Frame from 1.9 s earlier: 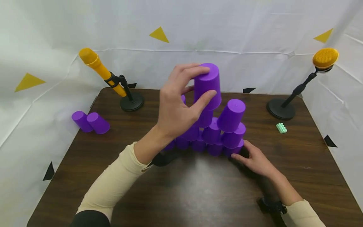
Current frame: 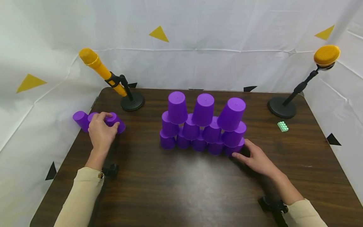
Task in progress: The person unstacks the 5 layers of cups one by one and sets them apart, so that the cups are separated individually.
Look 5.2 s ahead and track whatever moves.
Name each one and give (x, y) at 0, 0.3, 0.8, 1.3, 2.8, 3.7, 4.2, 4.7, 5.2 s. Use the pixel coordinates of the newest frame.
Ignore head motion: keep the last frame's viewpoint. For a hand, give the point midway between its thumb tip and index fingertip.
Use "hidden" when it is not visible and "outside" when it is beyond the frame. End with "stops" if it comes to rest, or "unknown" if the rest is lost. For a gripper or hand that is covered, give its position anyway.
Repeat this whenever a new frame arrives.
purple plastic cup: (178, 107) (178, 107) (178, 107) (178, 107) (129, 117) (130, 120) (130, 121) (125, 117) (125, 117)
left hand: (119, 118) (118, 118) (120, 109) (172, 105) (133, 114) (134, 119) (131, 114) (177, 108) (209, 107)

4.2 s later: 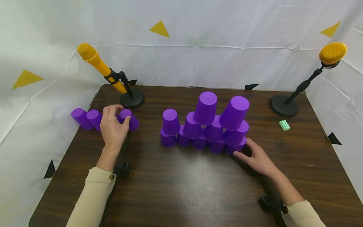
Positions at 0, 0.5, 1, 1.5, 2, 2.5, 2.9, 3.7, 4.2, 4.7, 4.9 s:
purple plastic cup: (206, 108) (206, 108) (206, 107) (200, 107) (145, 98) (146, 116) stops
left hand: (131, 112) (179, 106) (212, 106) (206, 107) (150, 98) (150, 115) (151, 117) (154, 104) (220, 109) (241, 114) (238, 113)

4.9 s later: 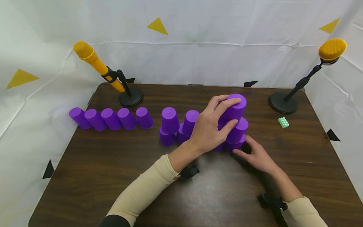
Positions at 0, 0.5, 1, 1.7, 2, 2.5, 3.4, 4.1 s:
purple plastic cup: (233, 110) (153, 113) (78, 131) (77, 131) (77, 131) (70, 132) stops
purple plastic cup: (170, 120) (170, 120) (170, 120) (170, 120) (170, 120) (170, 120) (169, 120) (108, 131)
left hand: (237, 111) (156, 115) (82, 127) (81, 129) (80, 128) (112, 114) (175, 120) (114, 127)

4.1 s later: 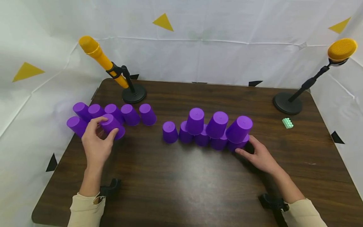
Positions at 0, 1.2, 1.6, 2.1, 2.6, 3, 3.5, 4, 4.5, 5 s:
purple plastic cup: (113, 126) (95, 125) stops
purple plastic cup: (195, 121) (195, 121) (195, 121) (195, 121) (195, 121) (195, 121) (175, 121) (118, 129) (114, 129) (114, 127)
left hand: (117, 123) (101, 123) (101, 124) (118, 117) (196, 127) (201, 122) (177, 121) (123, 128) (118, 127) (117, 126)

